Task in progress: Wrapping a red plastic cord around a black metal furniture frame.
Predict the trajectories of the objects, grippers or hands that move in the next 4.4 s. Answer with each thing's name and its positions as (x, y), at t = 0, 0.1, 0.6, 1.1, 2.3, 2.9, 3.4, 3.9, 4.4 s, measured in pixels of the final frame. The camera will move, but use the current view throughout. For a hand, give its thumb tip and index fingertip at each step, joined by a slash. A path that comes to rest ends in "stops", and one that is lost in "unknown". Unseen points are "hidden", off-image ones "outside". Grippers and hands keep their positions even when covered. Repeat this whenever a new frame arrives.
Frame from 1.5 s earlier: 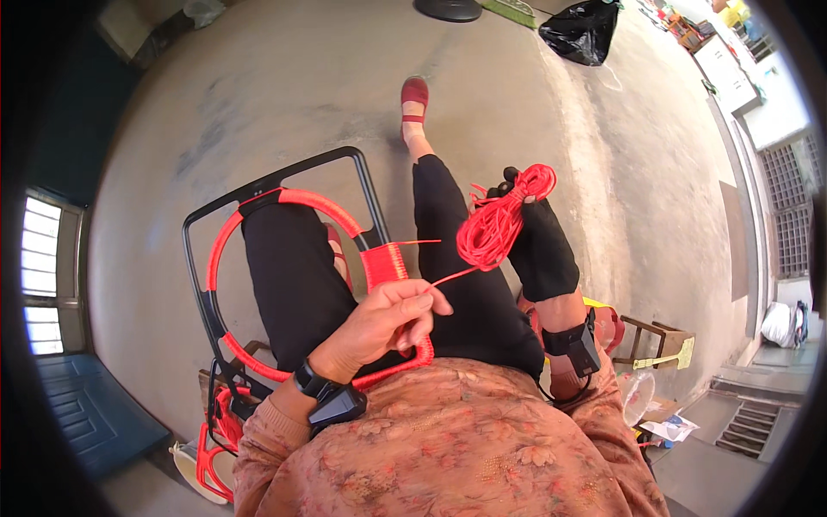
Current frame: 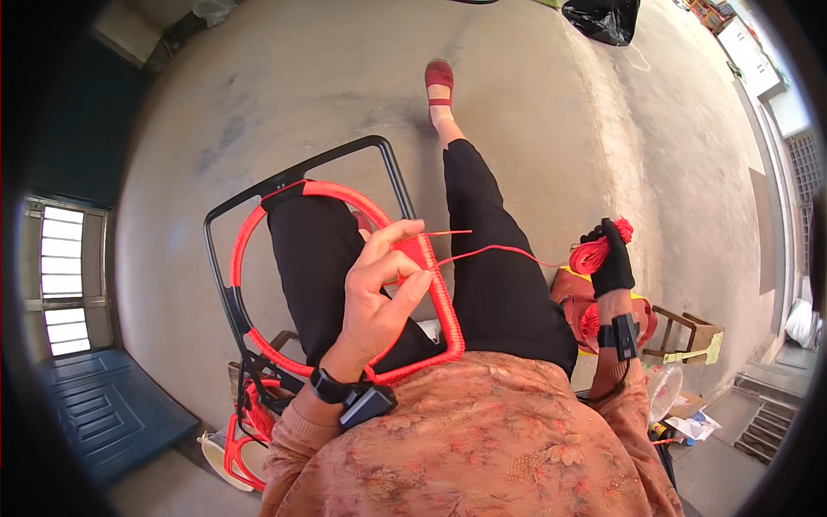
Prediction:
black metal frame with red-wrapped ring: (323, 269) (323, 269) (318, 266) (295, 134) (282, 283) (287, 281) (287, 284) (306, 276) (297, 280)
bundle of red plastic cord: (600, 248) (570, 253) (506, 258) (572, 257) (347, 315) (363, 292) (359, 299) (327, 295) (439, 293)
left hand: (425, 279)/(420, 284) (424, 282)/(417, 285) (378, 245)/(380, 232) (288, 113)/(374, 91) (307, 331)/(331, 288) (306, 324)/(332, 284) (305, 323)/(326, 281) (300, 308)/(308, 320) (289, 312)/(326, 286)
right hand: (603, 224)/(598, 222) (560, 232)/(556, 220) (475, 255)/(478, 231) (560, 223)/(559, 219) (343, 312)/(321, 295) (342, 289)/(331, 280) (344, 311)/(339, 293) (316, 309)/(308, 278) (412, 283)/(401, 264)

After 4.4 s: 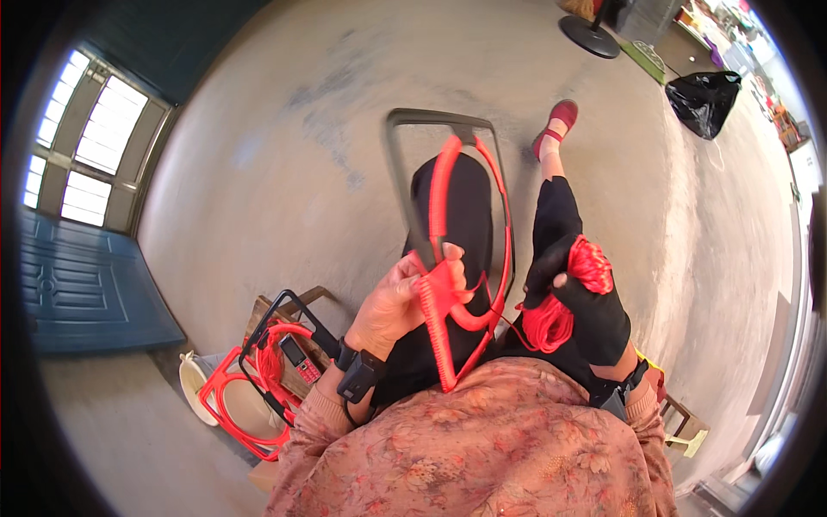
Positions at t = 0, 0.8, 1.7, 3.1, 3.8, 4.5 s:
black metal frame with red-wrapped ring: (455, 239) (544, 175) (420, 242) (431, 243) (446, 241) (448, 244)
bundle of red plastic cord: (566, 297) (643, 326) (559, 282) (612, 277) (592, 280) (646, 282)
left hand: (412, 266)/(450, 257) (616, 289)/(615, 268) (511, 266)/(520, 272) (504, 246)/(516, 238) (512, 247)/(526, 249) (517, 259)/(531, 256)
right hand: (548, 281)/(541, 262) (632, 304)/(622, 307) (548, 255)/(545, 260) (623, 248)/(599, 232) (591, 249)/(582, 247) (669, 269)/(651, 264)

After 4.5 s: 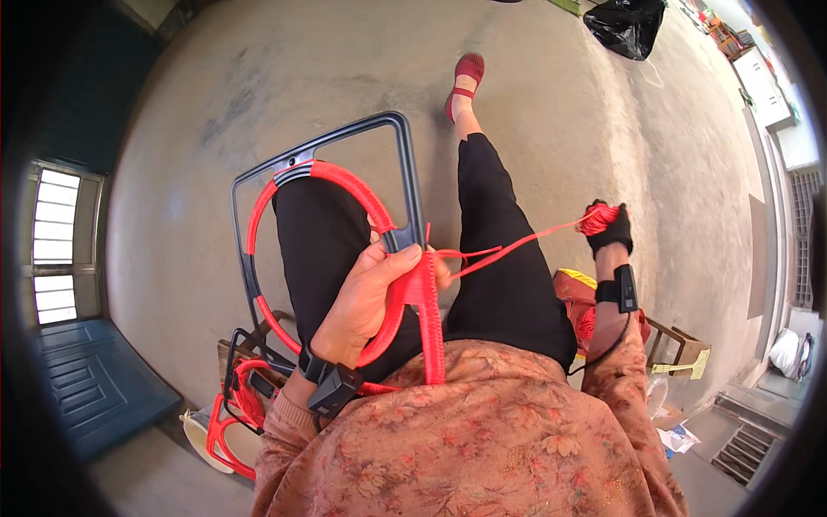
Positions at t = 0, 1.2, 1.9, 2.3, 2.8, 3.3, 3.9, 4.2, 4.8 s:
black metal frame with red-wrapped ring: (333, 256) (338, 276) (322, 288) (329, 283) (316, 278) (323, 268) stops
bundle of red plastic cord: (598, 220) (366, 236) (345, 239) (385, 189) (587, 287) (582, 247) (485, 265) (473, 261) (460, 212)
left hand: (412, 250)/(431, 241) (420, 262)/(435, 259) (404, 259)/(419, 254) (420, 267)/(429, 257) (395, 256)/(407, 244) (408, 252)/(421, 249) (400, 245)/(415, 240) (411, 246)/(423, 239) (417, 249)/(427, 251)
right hand: (621, 201)/(599, 200) (475, 314)/(458, 296) (358, 246)/(360, 183) (427, 222)/(425, 178) (602, 251)/(590, 243) (586, 234)/(586, 220) (451, 273)/(451, 250) (444, 267)/(445, 253) (438, 228)/(432, 208)

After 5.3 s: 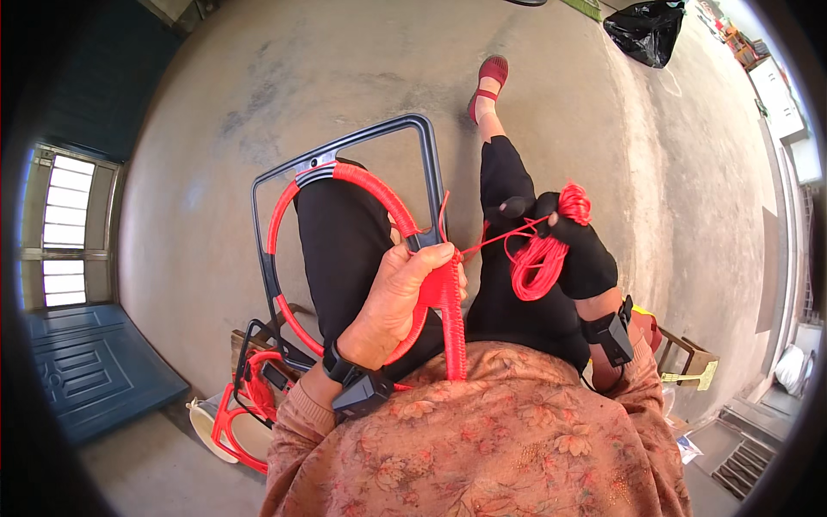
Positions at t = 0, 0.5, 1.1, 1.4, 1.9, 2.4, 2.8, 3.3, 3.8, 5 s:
black metal frame with red-wrapped ring: (351, 255) (353, 255) (351, 256) (352, 260) (357, 257) (358, 259) stops
bundle of red plastic cord: (548, 246) (560, 234) (564, 246) (587, 264) (578, 259) (587, 266) (567, 175) (412, 197) (445, 197) (589, 204)
left hand: (445, 246)/(453, 252) (458, 265)/(462, 255) (458, 263)/(463, 245) (463, 265)/(469, 259) (464, 264)/(473, 264) (467, 252)/(472, 258) (470, 256)/(479, 261) (384, 222)/(474, 237) (388, 224)/(484, 255) (467, 259)/(480, 268)
right hand: (551, 215)/(538, 219) (583, 183)/(574, 191) (586, 195)/(578, 201) (594, 233)/(596, 238) (585, 222)/(586, 233) (589, 235)/(593, 242) (555, 171)/(556, 128) (430, 231)/(400, 200) (485, 246)/(467, 230) (588, 204)/(592, 180)

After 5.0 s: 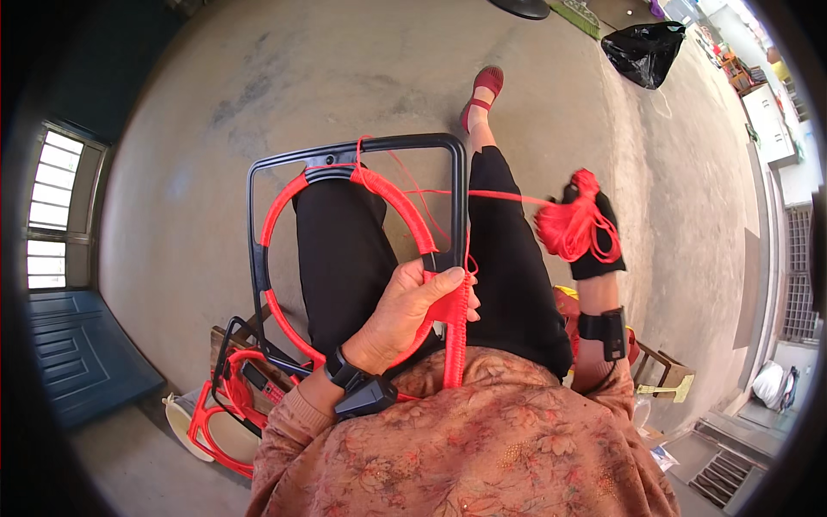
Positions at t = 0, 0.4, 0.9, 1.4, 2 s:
bundle of red plastic cord: (575, 220) (618, 303) (465, 207) (603, 316) (569, 305)
right hand: (574, 219)/(580, 196) (625, 283)/(619, 266) (458, 176)/(441, 169) (605, 306)/(594, 286) (589, 344)/(581, 323)

